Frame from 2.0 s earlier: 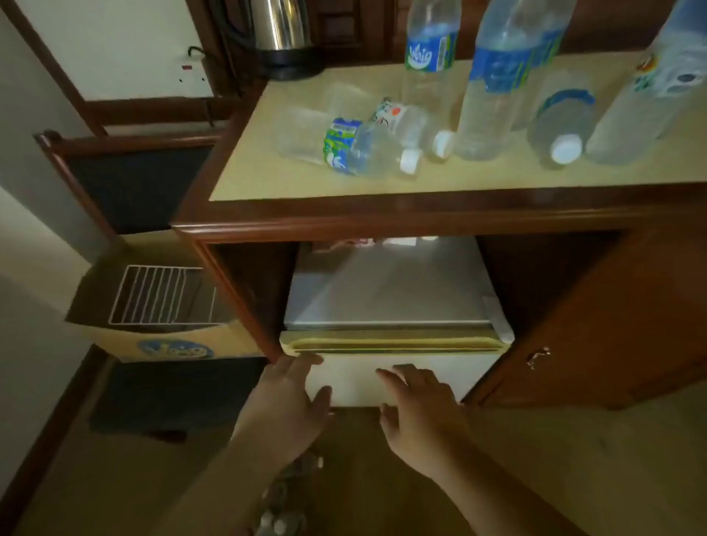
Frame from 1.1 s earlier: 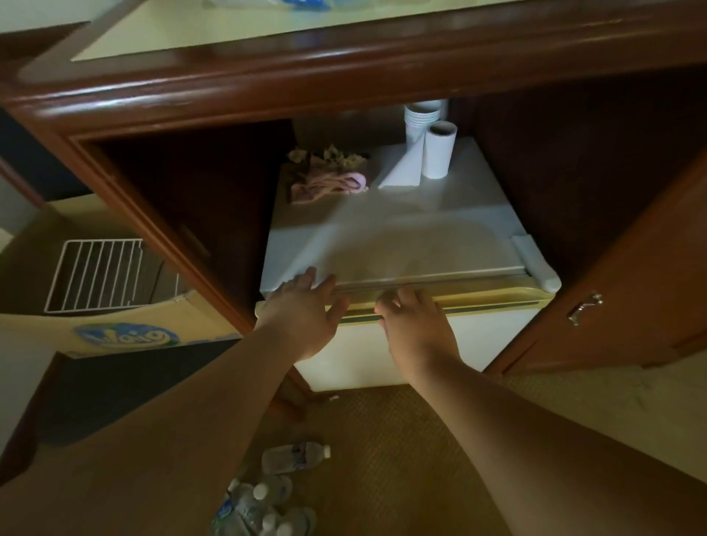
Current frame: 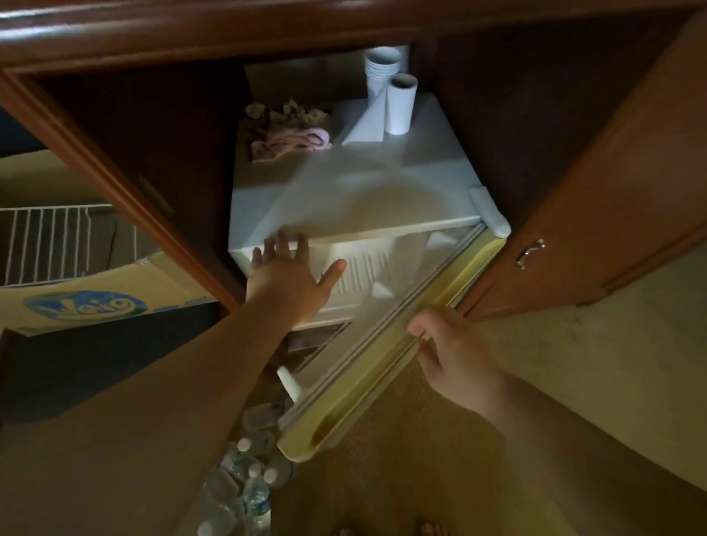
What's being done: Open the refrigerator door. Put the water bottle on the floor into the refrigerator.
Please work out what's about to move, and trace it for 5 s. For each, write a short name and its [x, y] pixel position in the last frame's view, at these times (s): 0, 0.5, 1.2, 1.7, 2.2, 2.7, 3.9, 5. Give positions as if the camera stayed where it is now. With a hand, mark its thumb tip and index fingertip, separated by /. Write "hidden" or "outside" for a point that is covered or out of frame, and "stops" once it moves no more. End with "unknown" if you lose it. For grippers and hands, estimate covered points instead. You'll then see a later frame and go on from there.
white mini fridge door with yellow trim: [387, 343] [492, 405] [572, 397] [584, 365] [578, 352] [447, 320] stops
water bottle with blue label: [256, 444] [256, 444] [256, 444] [256, 444] [256, 444] [256, 444] [256, 444] [298, 401]
water bottle with blue label: [277, 473] [277, 473] [277, 473] [277, 473] [277, 473] [277, 473] [277, 473] [274, 456]
left hand: [341, 261]/[302, 232] [376, 266]/[350, 224] [408, 270]/[360, 220] [402, 276]/[359, 217] [392, 277]/[357, 219] [345, 368]/[307, 336] [279, 473]/[256, 479] [276, 444]/[259, 438]
right hand: [415, 343]/[408, 330] [532, 365]/[523, 365] [548, 309]/[556, 283] [564, 294]/[563, 268] [575, 287]/[570, 262] [444, 347]/[431, 301] [258, 455]/[228, 453] [288, 394]/[282, 388]

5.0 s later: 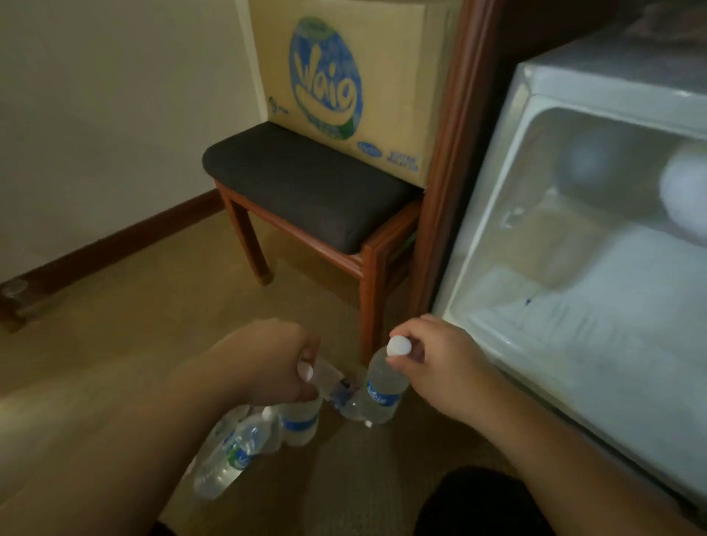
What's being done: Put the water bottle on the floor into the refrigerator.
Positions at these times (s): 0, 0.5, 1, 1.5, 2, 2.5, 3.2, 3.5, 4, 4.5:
water bottle with blue label: [383, 384] [571, 341] [696, 350] outside outside outside outside outside stops
water bottle with blue label: [299, 411] [451, 341] [487, 327] [479, 327] [504, 330] [503, 341] [555, 326] [591, 318] [637, 318] [675, 324]
left hand: [318, 391]/[310, 362] [476, 312]/[466, 296] [516, 305]/[520, 281] [505, 296]/[497, 276] [538, 309]/[537, 291] [535, 315]/[541, 295] [601, 289]/[590, 270] [638, 275]/[629, 260] [690, 280]/[679, 267] outside
right hand: [388, 351]/[388, 336] [616, 300]/[619, 286] outside outside outside outside outside [658, 366]/outside [596, 420]/[615, 394] [554, 463]/[587, 422]

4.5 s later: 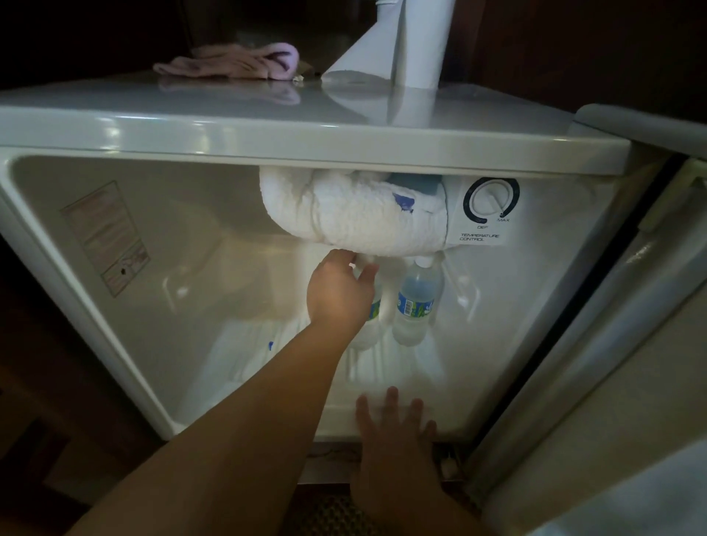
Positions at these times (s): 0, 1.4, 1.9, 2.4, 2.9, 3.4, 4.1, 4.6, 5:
water bottle with blue label: [369, 306] [379, 304] [388, 306] [362, 303] stops
water bottle with dark navy label: outside outside outside outside outside outside outside outside [230, 445]
left hand: [373, 262]/[362, 262] [383, 249]/[369, 252] [396, 259]/[374, 256] [373, 295]/[355, 278] outside outside outside outside outside
right hand: [353, 505]/[364, 430] [354, 457]/[363, 390] [353, 463]/[364, 392] [349, 465]/[360, 395] [219, 476]/[238, 431] outside outside outside [210, 402]/[229, 391]

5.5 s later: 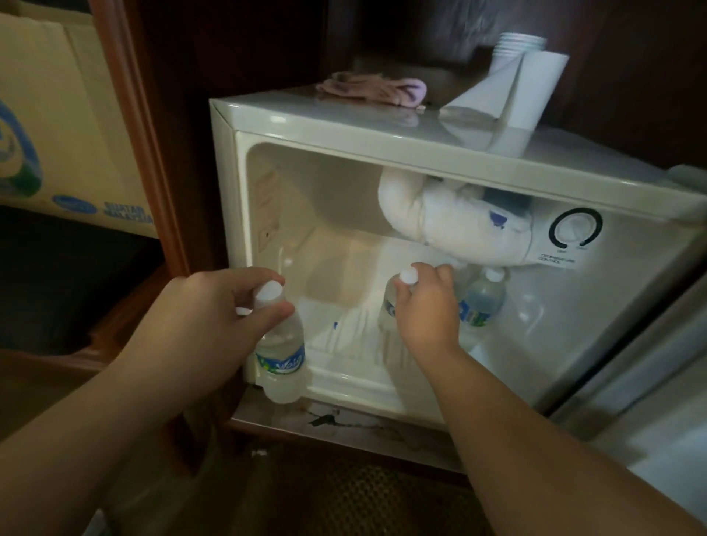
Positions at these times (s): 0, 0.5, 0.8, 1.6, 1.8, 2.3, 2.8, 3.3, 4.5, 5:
water bottle with dark navy label: [395, 309] [403, 300] [407, 296] [402, 300] [404, 298] [411, 295] [407, 290] [406, 292] [415, 291] [415, 291]
water bottle with blue and green label: [279, 348] [285, 363] [287, 356] [304, 361] [304, 360] [302, 359] [302, 364] [306, 368] [357, 302] [380, 285]
left hand: [289, 304]/[289, 277] [296, 318]/[295, 293] [298, 309]/[295, 283] [313, 312]/[310, 290] [315, 313]/[312, 291] [312, 308]/[308, 283] [314, 314]/[311, 290] [318, 319]/[313, 296] [368, 255]/[356, 245] [387, 249]/[375, 239]
right hand: [404, 280]/[412, 269] [409, 273]/[412, 252] [420, 262]/[427, 242] [408, 272]/[426, 246] [405, 280]/[434, 261] [412, 272]/[434, 265] [407, 262]/[433, 254] [408, 270]/[439, 251] [373, 379]/[389, 351] [372, 381]/[389, 350]

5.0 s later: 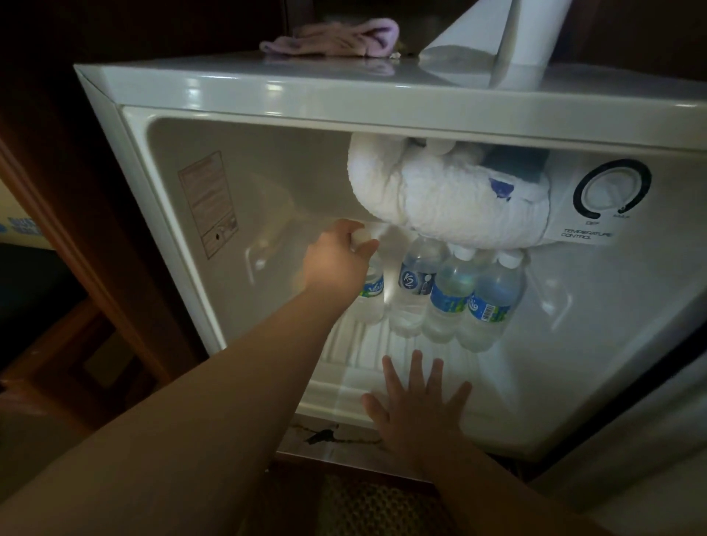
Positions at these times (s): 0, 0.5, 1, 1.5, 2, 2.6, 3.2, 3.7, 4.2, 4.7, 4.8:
water bottle with blue and green label: [369, 283] [382, 284] [379, 286] [357, 294] stops
water bottle with white label: hidden hidden hidden hidden outside outside outside [250, 426] [327, 296] [332, 278] [333, 276]
water bottle with blue and green label: hidden hidden hidden hidden outside outside outside outside [208, 399] [181, 453] [179, 448]
left hand: [373, 240]/[360, 229] [397, 237]/[380, 244] [401, 249]/[375, 232] [310, 343]/[308, 322] outside outside outside outside [143, 377]/[162, 323] [117, 437]/[139, 393] [113, 436]/[133, 395]
right hand: [369, 394]/[390, 354] [369, 392]/[390, 352] [369, 394]/[389, 354] [365, 392]/[388, 356] outside outside outside [201, 410]/[193, 379] [319, 256]/[324, 243] [328, 237]/[326, 229] [330, 237]/[329, 229]

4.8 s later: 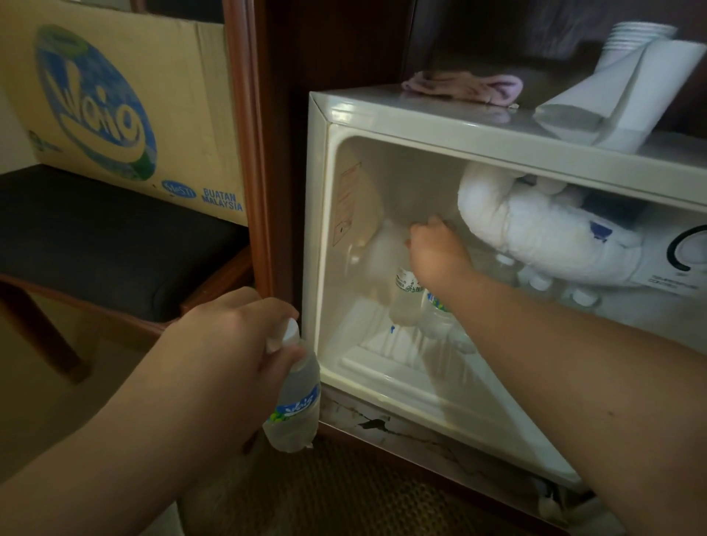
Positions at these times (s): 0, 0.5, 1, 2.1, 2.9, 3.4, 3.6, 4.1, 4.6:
water bottle with blue and green label: [291, 393] [315, 372] [355, 321] [377, 283] stops
ribbed water bottle with white and green label: [149, 528] [149, 528] [149, 528] [149, 528] [149, 528] [149, 528] [149, 528] outside outside
left hand: [298, 358]/[300, 334] [329, 325]/[330, 298] [370, 269]/[364, 258] [404, 238]/[395, 237] [313, 307]/[327, 286] outside outside outside outside
right hand: [418, 248]/[418, 241] [432, 258]/[424, 239] [389, 374]/[389, 341] [392, 385]/[395, 350] [387, 387]/[389, 356] [197, 517]/[218, 517] outside/[138, 491] outside/[188, 524] outside/[150, 518]

